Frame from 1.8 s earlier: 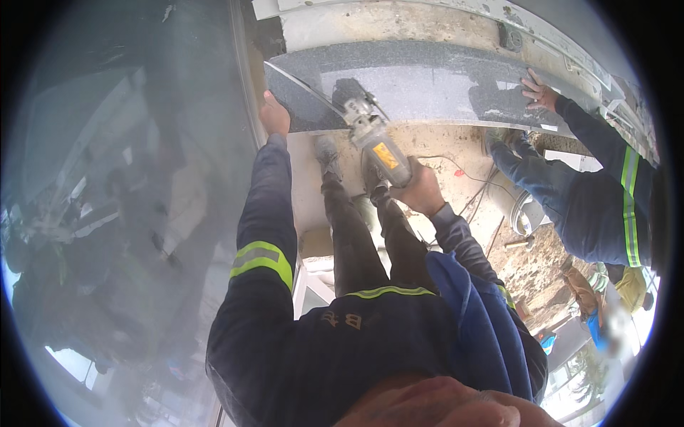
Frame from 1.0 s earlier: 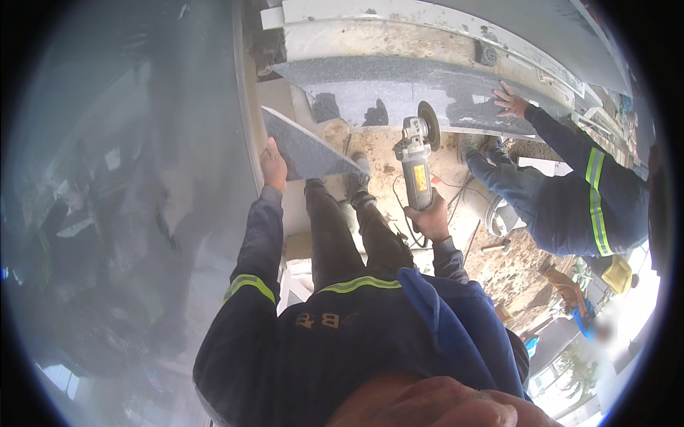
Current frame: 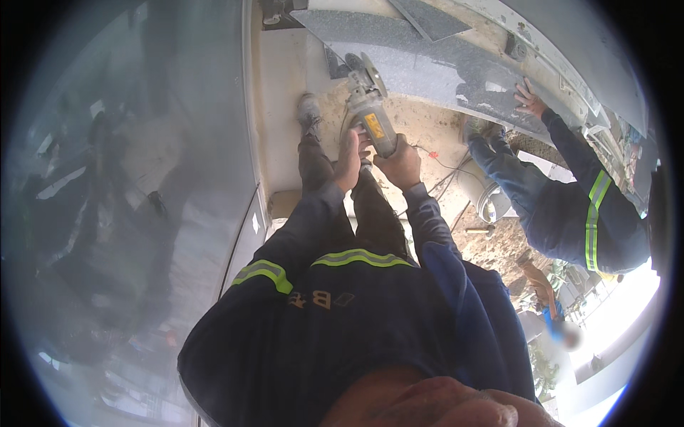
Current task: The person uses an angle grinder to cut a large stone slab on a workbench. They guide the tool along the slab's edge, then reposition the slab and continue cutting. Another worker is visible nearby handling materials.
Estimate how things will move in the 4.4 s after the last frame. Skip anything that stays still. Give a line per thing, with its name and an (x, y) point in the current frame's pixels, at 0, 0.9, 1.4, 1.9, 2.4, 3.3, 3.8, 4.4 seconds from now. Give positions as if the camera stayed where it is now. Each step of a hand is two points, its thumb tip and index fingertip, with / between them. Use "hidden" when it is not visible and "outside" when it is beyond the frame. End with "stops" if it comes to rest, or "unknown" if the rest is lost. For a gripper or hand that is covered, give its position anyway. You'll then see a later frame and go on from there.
angle grinder: (372, 115) (354, 105) (357, 108) (360, 111) (360, 114) (334, 136) (359, 84) (500, 98)
left hand: (344, 128)/(363, 125) (331, 103)/(350, 102) (338, 108)/(353, 106) (342, 113)/(356, 110) (345, 116)/(358, 113) (347, 142)/(351, 134) (388, 117)/(382, 99) (502, 130)/(499, 104)
right hand: (375, 157)/(393, 144) (359, 146)/(379, 134) (366, 150)/(384, 138) (369, 155)/(387, 143) (369, 159)/(389, 146) (355, 185)/(372, 165) (357, 161)/(386, 143) (453, 174)/(456, 148)

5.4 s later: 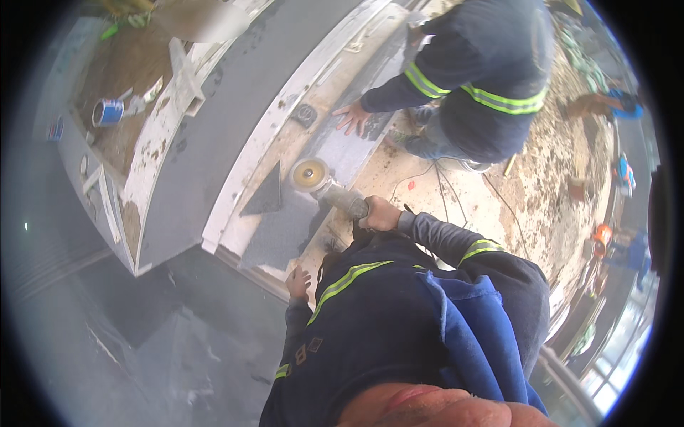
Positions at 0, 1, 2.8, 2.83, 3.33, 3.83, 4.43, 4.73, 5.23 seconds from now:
angle grinder: (331, 192) (459, 226) (486, 152) (481, 152) (460, 147) (456, 144) (454, 143) (457, 144) (459, 146)
black power cord: hidden hidden (448, 195) (447, 197) (416, 199) (409, 204) (411, 205) (407, 190) (403, 191)
left hand: (298, 264)/(301, 268) (305, 238)/(302, 239) (505, 134)/(493, 139) (503, 135)/(492, 140) (454, 183)/(450, 193) (444, 193)/(442, 203) (446, 196)/(442, 208) (447, 192)/(442, 197) (414, 201)/(402, 201)
right hand: (361, 224)/(366, 215) (433, 272)/(446, 253) (477, 169)/(475, 178) (473, 167)/(471, 176) (450, 152)/(450, 161) (449, 155)/(448, 159) (447, 151)/(446, 157) (448, 155)/(447, 158) (452, 155)/(456, 152)

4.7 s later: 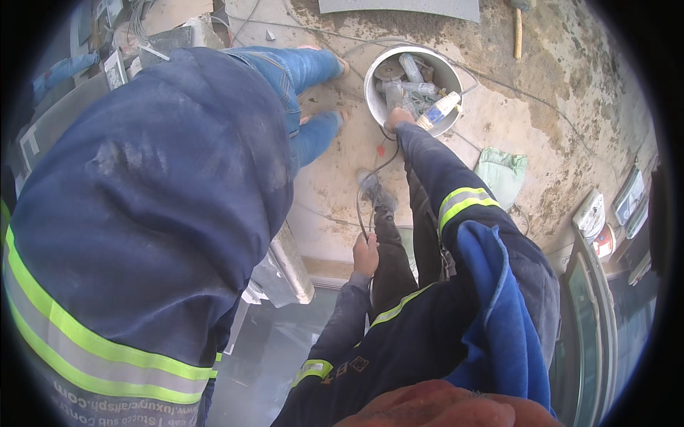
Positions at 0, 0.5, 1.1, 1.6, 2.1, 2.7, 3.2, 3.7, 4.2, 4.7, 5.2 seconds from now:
angle grinder: (393, 92) (384, 119) (384, 119) hidden hidden hidden hidden hidden hidden hidden hidden
left hand: (373, 232)/(373, 234) (335, 262)/(331, 256) (352, 311)/(354, 304) (309, 308)/(308, 301) (295, 309)/(295, 303) (347, 312)/(352, 308) (301, 291)/(306, 286) (329, 314)/(331, 310) (361, 327)/(365, 323) (357, 329)/(359, 325) (358, 321)/(363, 318)
right hand: (388, 120)/(394, 117) (377, 146)/(384, 131) (373, 296)/(375, 280) (255, 327)/(224, 318) (84, 327)/(72, 320) (316, 289)/(315, 275) (333, 287)/(324, 271) (360, 320)/(358, 308) (361, 317)/(363, 307) (357, 315)/(362, 303) (366, 313)/(370, 305)

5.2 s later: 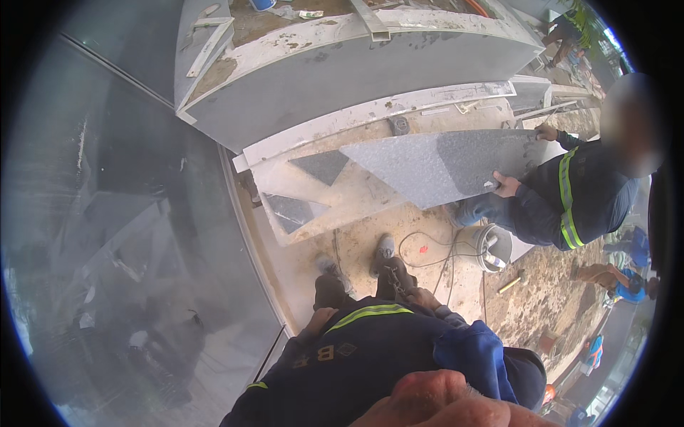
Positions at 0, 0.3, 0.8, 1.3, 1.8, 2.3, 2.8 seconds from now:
left hand: (340, 313)/(337, 316) (322, 312)/(319, 315) (263, 142)/(260, 144) (300, 60)/(293, 44) (297, 85)/(291, 65) (306, 90)/(295, 71) (309, 94)/(300, 77)
right hand: (405, 302)/(406, 300) (388, 299)/(392, 297) (468, 189)/(477, 175) (337, 156)/(348, 122) (375, 148)/(373, 127) (437, 147)/(447, 131) (401, 64)/(416, 51)

